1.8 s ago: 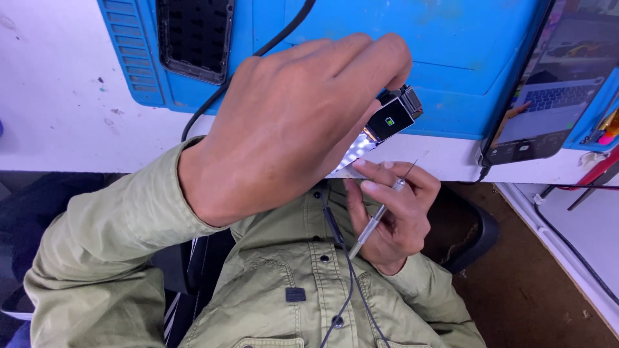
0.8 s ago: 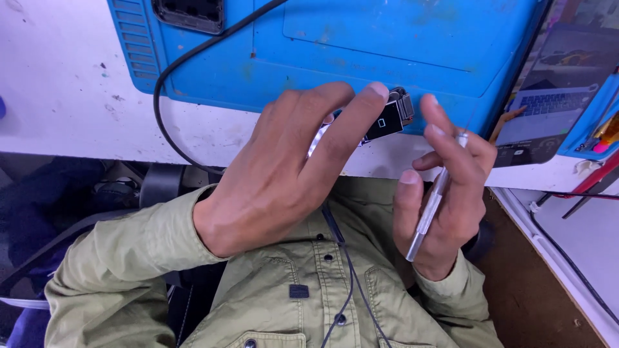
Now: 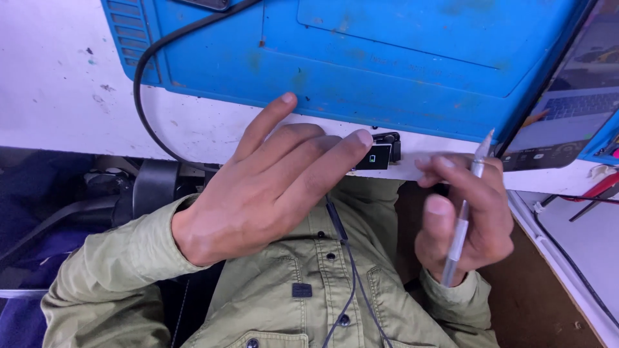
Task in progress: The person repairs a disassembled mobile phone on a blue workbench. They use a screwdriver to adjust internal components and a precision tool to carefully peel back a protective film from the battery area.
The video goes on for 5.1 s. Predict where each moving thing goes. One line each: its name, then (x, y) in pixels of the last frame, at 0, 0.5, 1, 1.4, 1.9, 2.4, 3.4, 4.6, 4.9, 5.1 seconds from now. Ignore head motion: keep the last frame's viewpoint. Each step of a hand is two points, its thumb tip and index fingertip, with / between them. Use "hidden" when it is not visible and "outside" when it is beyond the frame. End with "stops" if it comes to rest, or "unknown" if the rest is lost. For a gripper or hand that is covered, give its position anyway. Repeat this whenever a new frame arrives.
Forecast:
disassembled mobile phone: (360, 158) (348, 147) (348, 145) (351, 144) (354, 146) (353, 152) (357, 153) (359, 144) stops
silver precision knife: (465, 211) (491, 207) (458, 200) (458, 198) (460, 199) (461, 190) (480, 174) (493, 186) stops
left hand: (327, 157)/(363, 141) (330, 160)/(353, 141) (323, 155)/(348, 132) (326, 158)/(348, 134) (328, 159)/(348, 135) (323, 158)/(349, 140) (332, 160)/(351, 140) (336, 158)/(360, 136) (338, 158)/(360, 135) (341, 162)/(365, 137)
right hand: (445, 201)/(442, 163) (419, 180)/(427, 152) (382, 166)/(379, 150) (380, 164)/(381, 149) (378, 167)/(377, 149) (379, 163)/(378, 146) (399, 162)/(396, 147) (405, 155)/(409, 142) (399, 158)/(401, 143) (397, 156)/(401, 142)

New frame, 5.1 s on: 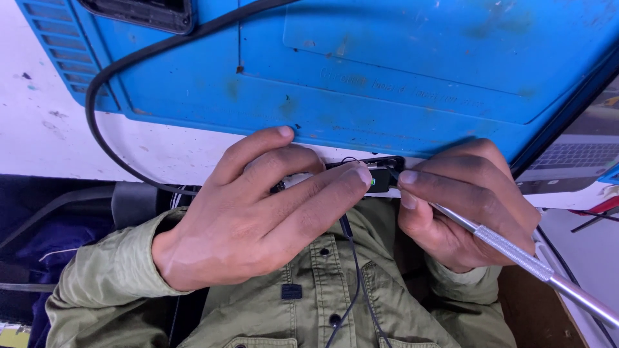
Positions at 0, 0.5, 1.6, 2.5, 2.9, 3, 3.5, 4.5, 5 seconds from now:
silver precision knife: (505, 247) (506, 244) (486, 252) (489, 252) (481, 256) (479, 258) (467, 271) (475, 254) (486, 241)
left hand: (337, 195)/(364, 177) (340, 193)/(366, 169) (341, 201)/(363, 177) (353, 190)/(370, 167) (359, 184)/(370, 167) (359, 186)/(369, 168) (356, 184)/(366, 170) (355, 181)/(368, 175) (350, 188)/(371, 180)
right hand: (400, 196)/(405, 181) (403, 199)/(407, 181) (395, 203)/(403, 181) (390, 205)/(402, 182) (388, 204)/(399, 185) (387, 205)/(398, 186) (385, 218)/(390, 187) (384, 205)/(393, 183) (396, 202)/(403, 181)

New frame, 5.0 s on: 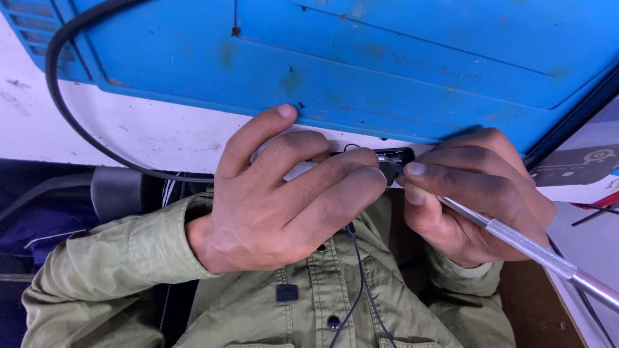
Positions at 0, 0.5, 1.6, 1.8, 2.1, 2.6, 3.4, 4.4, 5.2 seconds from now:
disassembled mobile phone: (366, 168) (368, 167) (368, 169) (371, 167) (369, 167) (372, 167) (374, 167) (366, 181) (369, 173)
silver precision knife: (511, 238) (512, 246) (525, 246) (524, 246) (522, 245) (526, 232) (522, 249) (488, 250) (487, 243)
left hand: (359, 179)/(385, 170) (357, 178)/(386, 171) (356, 183)/(385, 178) (352, 182)/(388, 178) (353, 181)/(388, 177) (359, 185)/(392, 178) (365, 185)/(396, 175) (375, 196)/(372, 164) (371, 188)/(370, 167)
right hand: (409, 194)/(419, 172) (404, 200)/(413, 175) (418, 201)/(427, 180) (413, 195)/(422, 173) (410, 193)/(419, 173) (424, 202)/(433, 169) (411, 194)/(422, 175) (432, 216)/(417, 178) (404, 208)/(416, 193)

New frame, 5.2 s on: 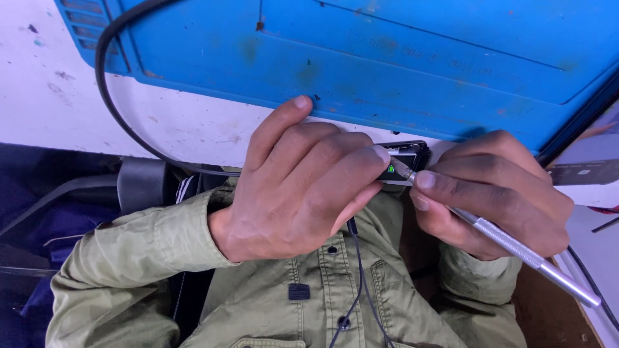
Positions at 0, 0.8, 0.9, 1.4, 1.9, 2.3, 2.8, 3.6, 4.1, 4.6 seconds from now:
silver precision knife: (493, 232) (499, 227) (499, 226) (501, 227) (509, 221) (506, 221) (508, 220) (509, 220) stops
right hand: (412, 200)/(423, 183) (410, 192)/(419, 177) (409, 192)/(418, 174) (415, 197)/(423, 175) (420, 190)/(429, 173) (415, 190)/(424, 173) (420, 192)/(428, 172) (416, 189)/(428, 168) (417, 190)/(427, 172) (422, 195)/(435, 178)

